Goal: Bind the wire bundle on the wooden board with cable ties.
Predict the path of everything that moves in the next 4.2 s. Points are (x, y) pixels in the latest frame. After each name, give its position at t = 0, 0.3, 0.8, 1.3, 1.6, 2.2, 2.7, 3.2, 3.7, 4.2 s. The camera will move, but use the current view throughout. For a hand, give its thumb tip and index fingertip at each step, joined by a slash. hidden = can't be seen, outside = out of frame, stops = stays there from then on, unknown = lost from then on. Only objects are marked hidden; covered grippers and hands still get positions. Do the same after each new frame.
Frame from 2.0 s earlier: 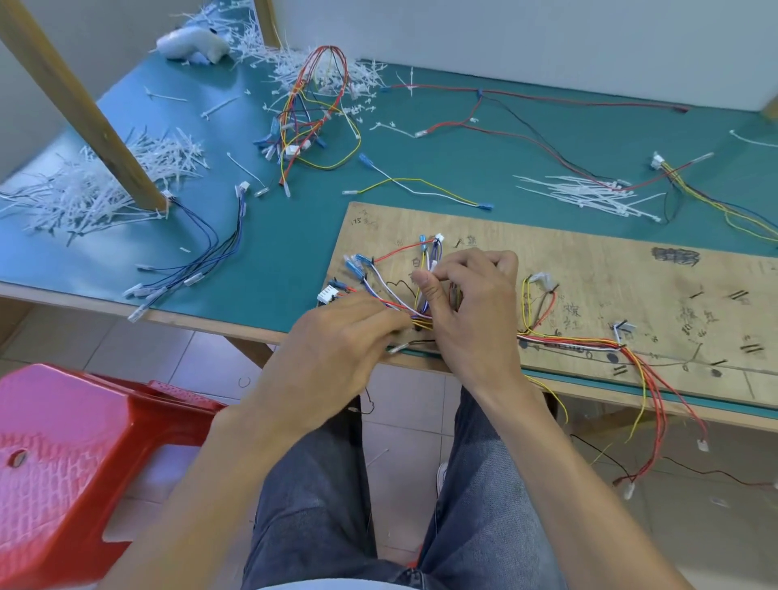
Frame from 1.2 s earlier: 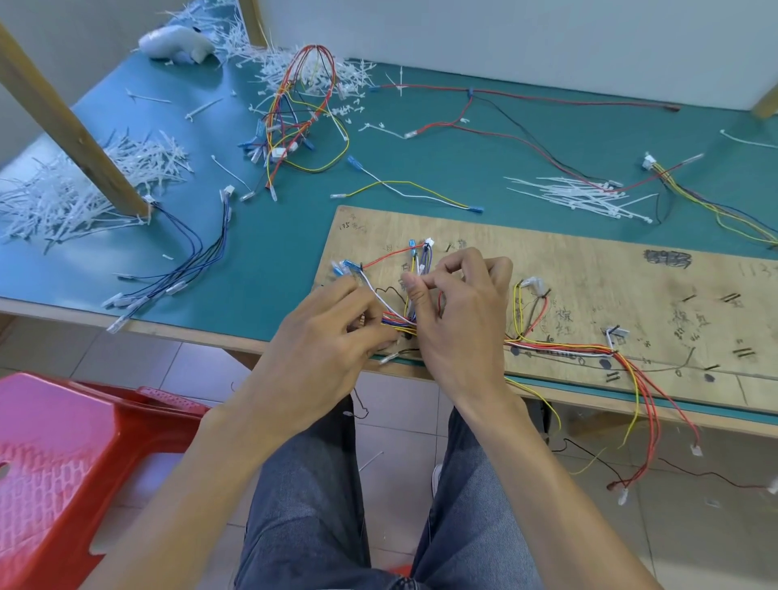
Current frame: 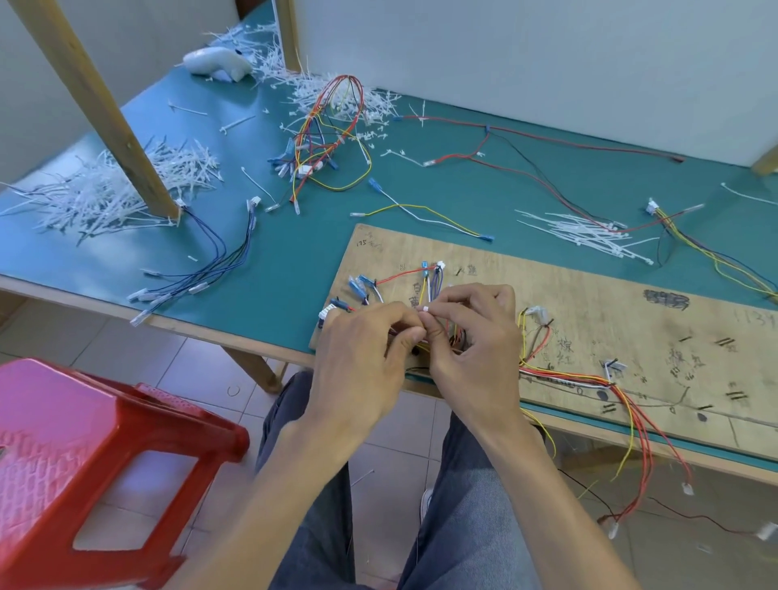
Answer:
white cable tie: (424, 310) (419, 316) (419, 316) (409, 327) (409, 316) (413, 316) (407, 325) (410, 325) (407, 326) (414, 322)
left hand: (421, 325)/(421, 330) (424, 324)/(395, 307) (420, 323)/(384, 310) (412, 317)/(413, 310) (412, 310)/(414, 317) (400, 293)/(417, 300) (420, 300)/(417, 293) (405, 311)/(414, 316) (420, 310)/(418, 316) (411, 309)/(417, 315)
right hand: (429, 313)/(427, 312) (429, 319)/(423, 312) (430, 318)/(423, 311) (414, 333)/(414, 325) (408, 330)/(414, 322) (409, 328)/(413, 331) (410, 333)/(417, 336) (411, 331)/(407, 333) (417, 331)/(415, 331) (418, 330)/(412, 333)

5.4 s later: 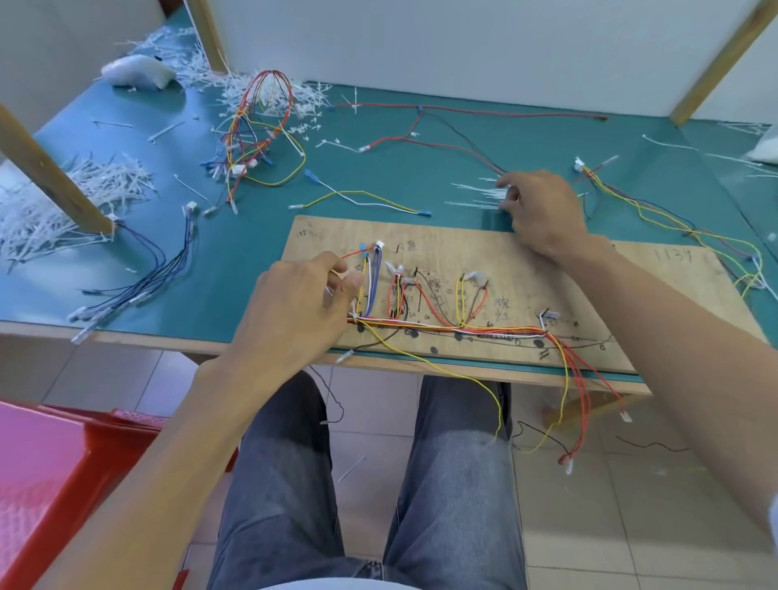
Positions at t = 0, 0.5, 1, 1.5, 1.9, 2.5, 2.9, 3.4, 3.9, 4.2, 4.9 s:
white cable tie: hidden (460, 238) (437, 258) (430, 271) (433, 270) (447, 265) (442, 288) (421, 290) (403, 297) (404, 293) (414, 296)
left hand: (358, 267)/(348, 266) (432, 250)/(413, 233) (406, 275)/(410, 279) (406, 281)/(413, 285) (413, 275)/(416, 285) (418, 278)/(418, 282) (386, 300)/(377, 297) (391, 305)/(384, 298) (391, 297)/(388, 299) (395, 298)/(391, 298) (380, 301)/(377, 304)
right hand: (508, 202)/(502, 189) (496, 223)/(501, 202) (445, 263)/(448, 240) (445, 261)/(445, 260) (457, 255)/(454, 257) (452, 258)/(441, 269) (457, 274)/(455, 282) (427, 283)/(430, 294) (399, 298)/(403, 300) (405, 293)/(402, 296) (415, 292)/(413, 296)

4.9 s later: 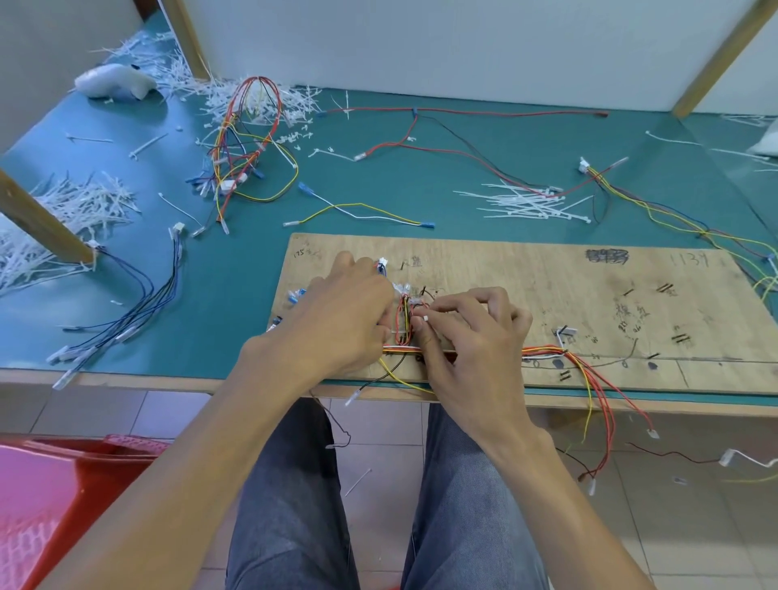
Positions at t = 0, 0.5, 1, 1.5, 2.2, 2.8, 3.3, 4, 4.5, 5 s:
white cable tie: (423, 319) (414, 321) (416, 323) (417, 322) (415, 318) (417, 312) (418, 314) (409, 310) stops
left hand: (387, 325)/(384, 328) (414, 320)/(399, 318) (421, 329)/(405, 321) (408, 325)/(412, 322) (411, 325)/(416, 320) (413, 325)/(418, 319) (405, 329)/(407, 325) (408, 331)/(413, 323) (415, 325)/(405, 332) (415, 333)/(401, 328)
right hand: (425, 316)/(422, 319) (409, 320)/(409, 316) (403, 323)/(409, 329) (427, 324)/(418, 312) (418, 322)/(414, 302) (423, 312)/(416, 303) (435, 302)/(426, 293) (418, 297)/(417, 273) (404, 307)/(419, 330) (409, 297)/(417, 329)

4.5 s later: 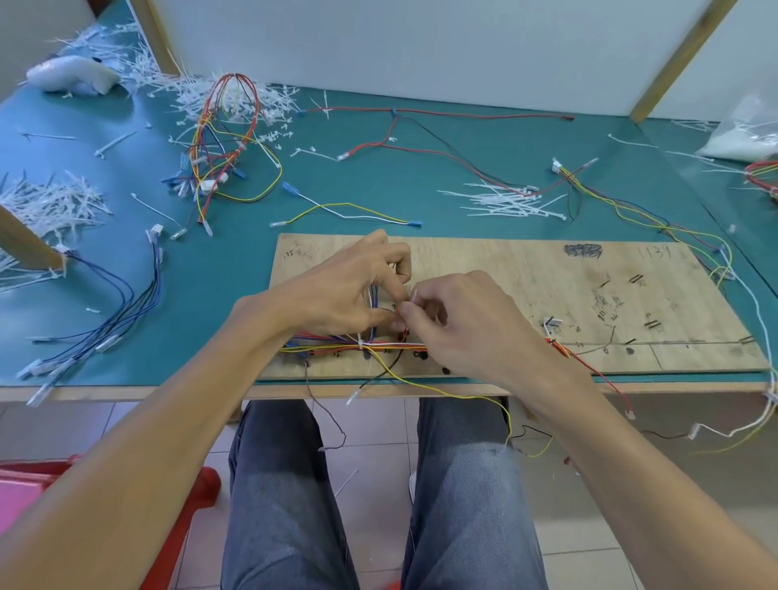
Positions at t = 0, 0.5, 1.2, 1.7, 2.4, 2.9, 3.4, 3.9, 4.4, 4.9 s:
white cable tie: hidden hidden hidden hidden (495, 293) (469, 298) (476, 275) (428, 320) (426, 333) (430, 322)
left hand: (412, 321)/(404, 328) (412, 329)/(398, 325) (408, 333)/(411, 326) (390, 314)/(407, 301) (486, 324)/(482, 320) (463, 330)/(463, 334) (427, 375)/(418, 367) (415, 381)/(417, 372) (417, 378)/(422, 364) (435, 368)/(429, 366)
right hand: (402, 305)/(417, 326) (408, 294)/(417, 325) (453, 248)/(449, 267) (517, 216)/(524, 218) (507, 276)/(510, 268) (468, 299)/(461, 300) (467, 276)/(464, 277) (426, 305)/(423, 299) (422, 318)/(419, 316) (427, 321)/(424, 316)

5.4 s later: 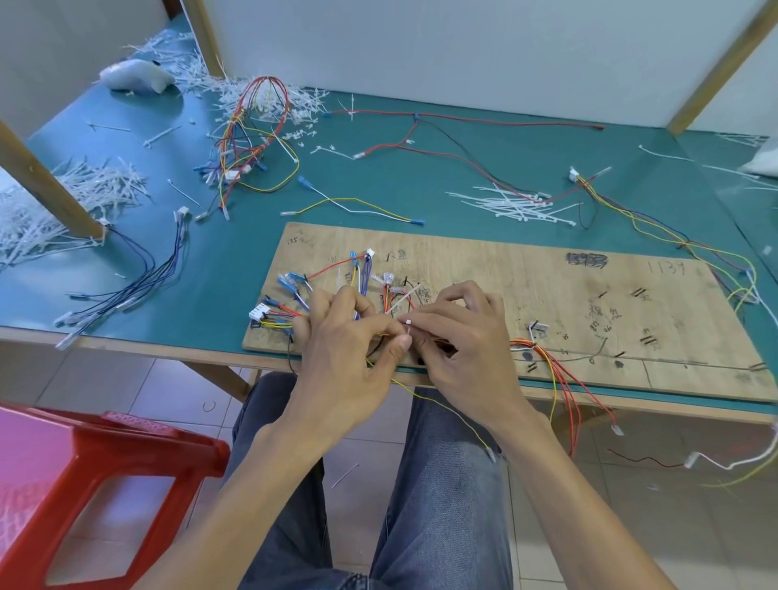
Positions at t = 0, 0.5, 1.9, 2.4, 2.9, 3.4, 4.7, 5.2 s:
white cable tie: hidden hidden hidden hidden hidden hidden (519, 197) (534, 185)
left hand: (406, 334)/(403, 337) (406, 331)/(407, 334) (401, 317)/(401, 322) (400, 315)/(399, 321) (396, 296)/(409, 294) (407, 290)/(419, 286) (467, 325)/(404, 312) (470, 323)/(405, 313)
right hand: (414, 322)/(403, 317) (412, 322)/(404, 317) (406, 323)/(402, 326) (406, 322)/(399, 328) (403, 323)/(403, 332) (403, 331)/(400, 334) (513, 202)/(507, 205) (528, 175)/(529, 169)

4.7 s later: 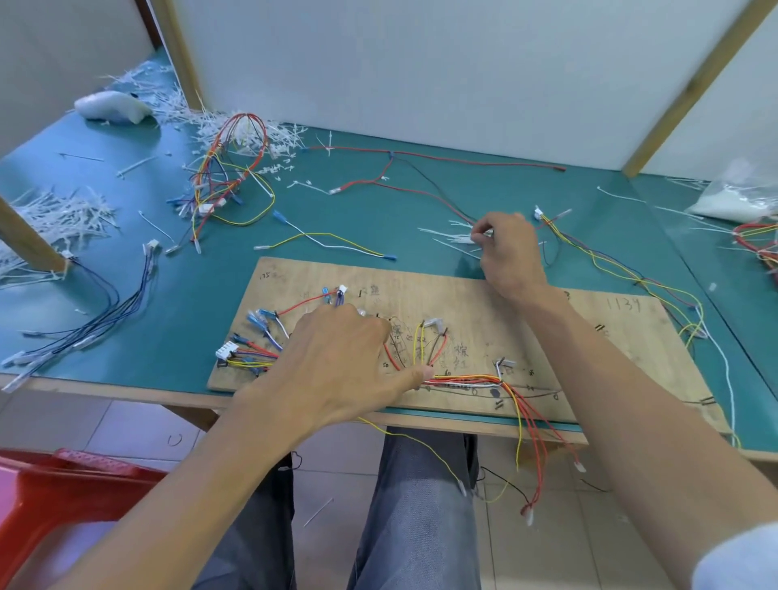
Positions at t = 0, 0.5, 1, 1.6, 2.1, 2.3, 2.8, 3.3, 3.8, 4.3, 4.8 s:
white cable tie: (486, 235) (499, 226) (494, 242) (504, 216) (511, 206) (481, 255) (457, 298) (447, 374) (462, 391) (441, 380) (439, 333)
left hand: (433, 365)/(373, 350) (436, 364)/(375, 351) (432, 362)/(374, 351) (433, 359)/(372, 351) (437, 315)/(404, 302) (450, 289)/(436, 273) (412, 279)/(424, 288) (430, 339)/(437, 351) (439, 356)/(438, 352) (440, 338)/(445, 343) (385, 441)/(400, 420)
right hand: (481, 239)/(475, 242) (493, 216)/(494, 210) (495, 215)/(493, 208) (511, 198)/(510, 199) (540, 171)/(534, 173) (518, 218)/(511, 216) (492, 328)/(486, 315) (471, 394)/(434, 363) (455, 372)/(446, 372) (430, 371)/(434, 372) (435, 325)/(437, 325)

